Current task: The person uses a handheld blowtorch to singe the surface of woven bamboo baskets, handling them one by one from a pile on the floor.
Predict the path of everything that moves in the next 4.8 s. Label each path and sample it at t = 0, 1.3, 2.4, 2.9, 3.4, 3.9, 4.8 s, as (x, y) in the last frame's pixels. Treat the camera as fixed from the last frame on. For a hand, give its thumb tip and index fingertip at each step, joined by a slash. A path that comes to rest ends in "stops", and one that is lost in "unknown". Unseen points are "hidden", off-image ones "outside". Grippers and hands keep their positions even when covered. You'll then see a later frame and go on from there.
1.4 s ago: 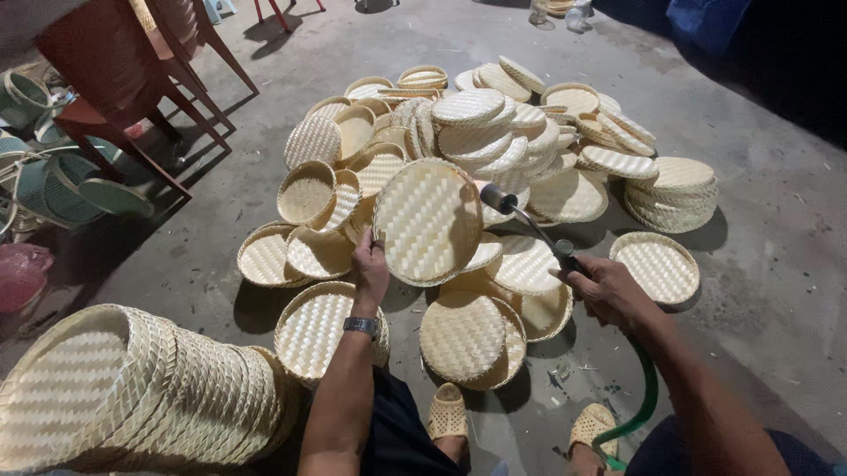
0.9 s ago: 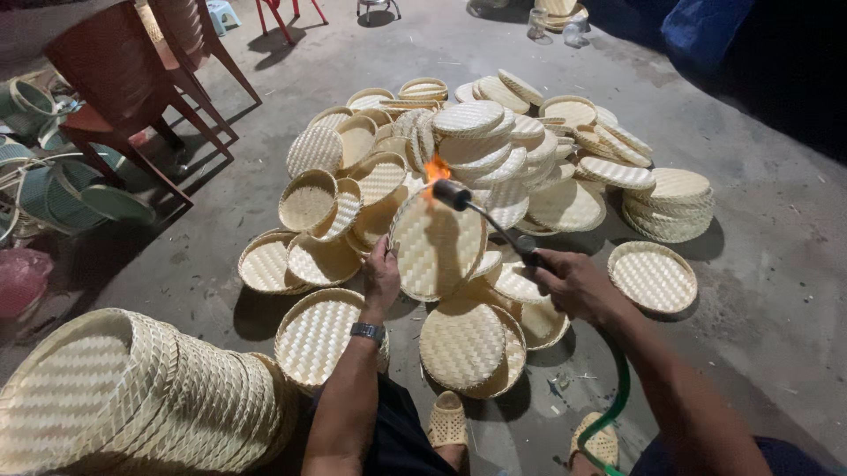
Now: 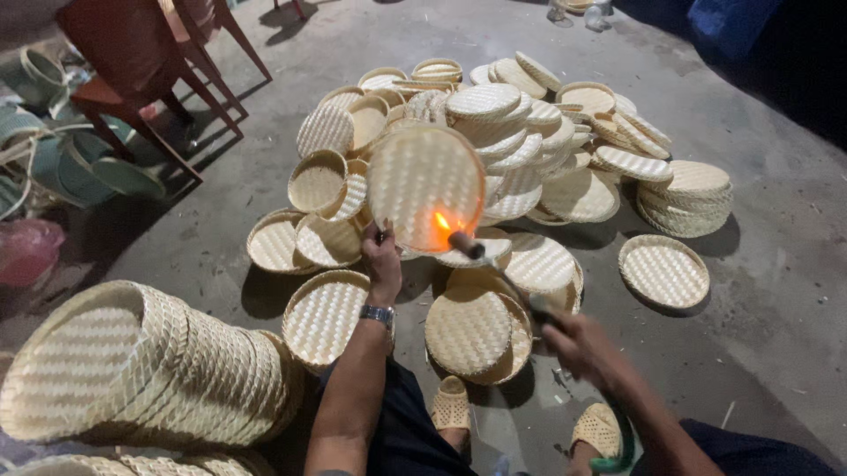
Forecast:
round woven bamboo basket: (425, 188) (528, 263) (446, 219) (406, 205) (410, 208) (425, 218) (448, 246)
blowtorch with green hose: (510, 283) (635, 209) (504, 291) (516, 299) (532, 276) (543, 262) (535, 239)
left hand: (388, 224)/(392, 222) (443, 244)/(442, 226) (392, 229)/(398, 219) (361, 232)/(354, 216) (361, 232)/(355, 216) (369, 226)/(373, 220) (398, 227)/(401, 220)
right hand: (545, 328)/(539, 333) (606, 274)/(612, 279) (552, 340)/(550, 351) (552, 350)/(546, 348) (568, 324)/(559, 322) (578, 305)/(579, 322) (570, 282)/(564, 291)

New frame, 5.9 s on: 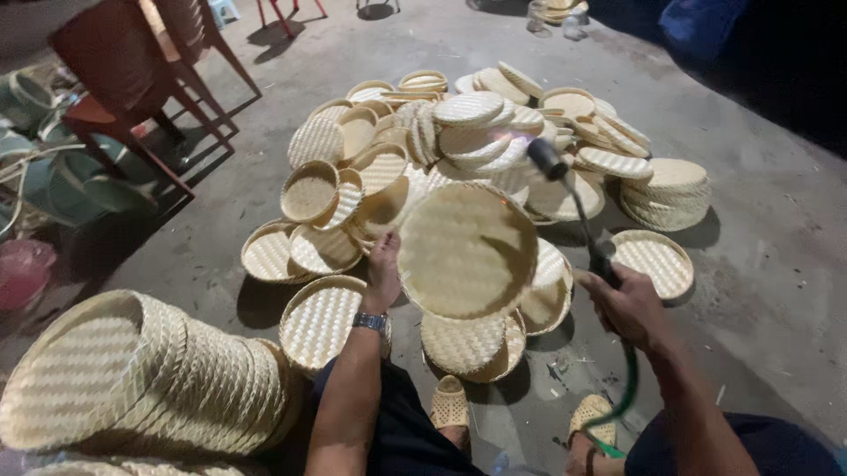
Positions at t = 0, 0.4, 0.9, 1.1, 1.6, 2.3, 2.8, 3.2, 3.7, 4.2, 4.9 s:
round woven bamboo basket: (467, 251) (503, 297) (506, 271) (483, 288) (452, 245) (452, 236) (454, 238) (448, 231) (413, 217) (413, 209) (434, 232)
blowtorch with green hose: (584, 219) (570, 224) (548, 234) (566, 240) (551, 256) (532, 256) (548, 258) (515, 280) (505, 304) (535, 301) (585, 277)
left hand: (395, 232)/(409, 234) (447, 254)/(442, 248) (511, 303)/(508, 299) (463, 273)/(466, 271) (422, 243)/(432, 243) (411, 241)/(419, 242) (415, 242)/(420, 244) (407, 239)/(418, 237) (365, 235)/(368, 225) (355, 230)/(362, 216) (366, 217)/(383, 208)
right hand: (586, 277)/(592, 294) (564, 282)/(568, 290) (549, 279)/(545, 294) (579, 289)/(574, 312) (570, 319)/(558, 327) (572, 309)/(569, 324) (583, 320)/(580, 335) (561, 328)/(557, 342) (554, 350)/(552, 357) (587, 344)/(588, 356) (619, 325)/(633, 351)

